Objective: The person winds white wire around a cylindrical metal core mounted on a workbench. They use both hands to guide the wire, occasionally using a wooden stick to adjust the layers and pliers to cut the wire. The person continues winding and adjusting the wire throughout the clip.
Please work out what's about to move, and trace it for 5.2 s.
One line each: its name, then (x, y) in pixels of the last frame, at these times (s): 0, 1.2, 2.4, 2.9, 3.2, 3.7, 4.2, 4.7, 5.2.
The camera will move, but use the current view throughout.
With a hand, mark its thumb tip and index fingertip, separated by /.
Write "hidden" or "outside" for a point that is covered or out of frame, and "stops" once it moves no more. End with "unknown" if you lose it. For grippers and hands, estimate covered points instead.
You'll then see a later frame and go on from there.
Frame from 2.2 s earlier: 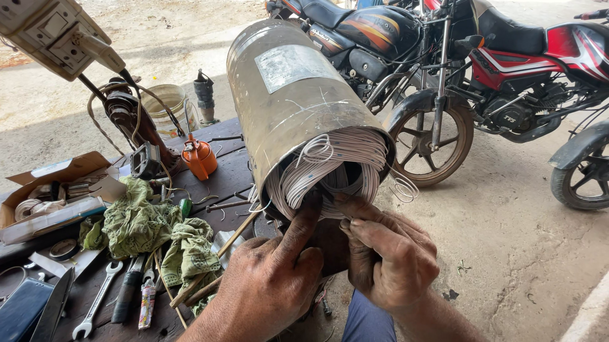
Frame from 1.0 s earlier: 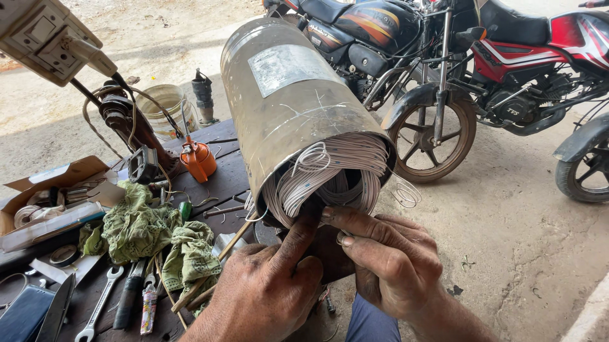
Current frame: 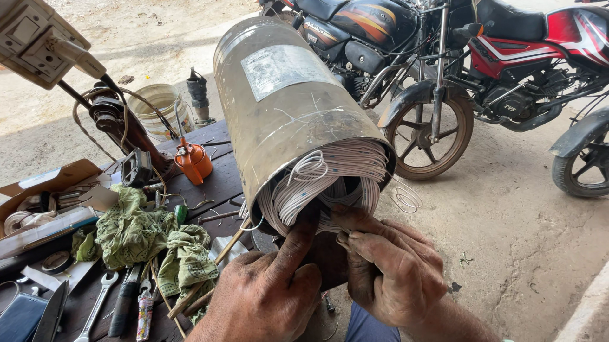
left hand: (308, 283)/(290, 287) (312, 284)/(294, 284) (313, 287)/(296, 280) (315, 275)/(297, 280) (312, 296)/(294, 300) (258, 276)/(241, 280) (262, 286)/(247, 293) (152, 296)/(147, 295) (220, 288)/(223, 266)
right hand: (346, 236)/(366, 233) (343, 240)/(357, 239) (338, 245)/(343, 239) (329, 245)/(326, 246) (318, 239)/(316, 234) (325, 277)/(319, 259) (313, 239)/(307, 226) (311, 316)/(318, 300) (276, 289)/(291, 275)

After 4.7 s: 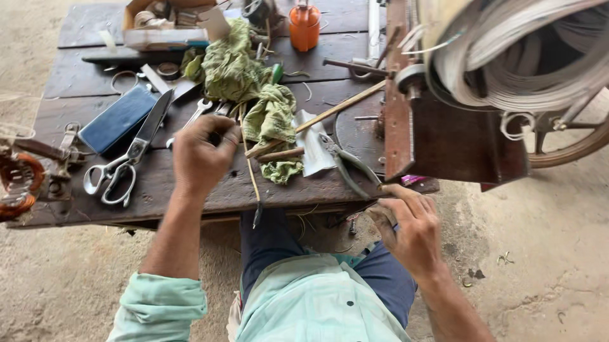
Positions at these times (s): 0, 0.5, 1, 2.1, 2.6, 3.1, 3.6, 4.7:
dark-handled pliers: (349, 165) (349, 165) (405, 238) (602, 316) (523, 218) (547, 186) (587, 270) outside
short thick wooden stick: (281, 155) (301, 148) (333, 138) (478, 119) (484, 102) (490, 102) (477, 139) (456, 128)
left hand: (242, 128)/(239, 126) (290, 156)/(299, 139) (351, 208)/(349, 177) (455, 209)/(506, 177) (462, 185)/(512, 153) (464, 161)/(515, 137) (458, 153)/(508, 125) (442, 152)/(476, 123)
right hand: (369, 213)/(382, 203) (340, 179)/(358, 174) (397, 262)/(415, 244) (544, 218)/(598, 224) (536, 206)/(595, 197) (565, 176)/outside (561, 205)/outside (543, 235)/(586, 230)

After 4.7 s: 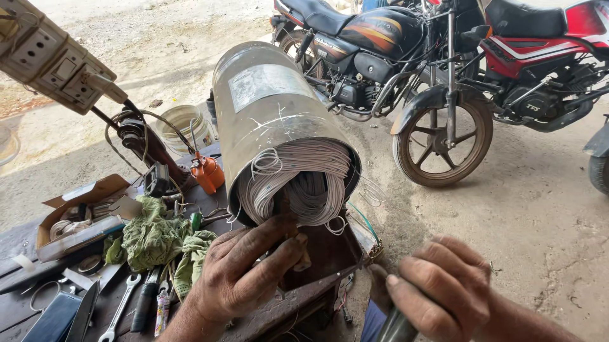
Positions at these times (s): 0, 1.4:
dark-handled pliers: (399, 324) (387, 289)
short thick wooden stick: (295, 241) (297, 229)
left hand: (300, 259)/(296, 239) (281, 245)/(295, 223)
right hand: (375, 301)/(393, 285) (372, 235)/(393, 225)

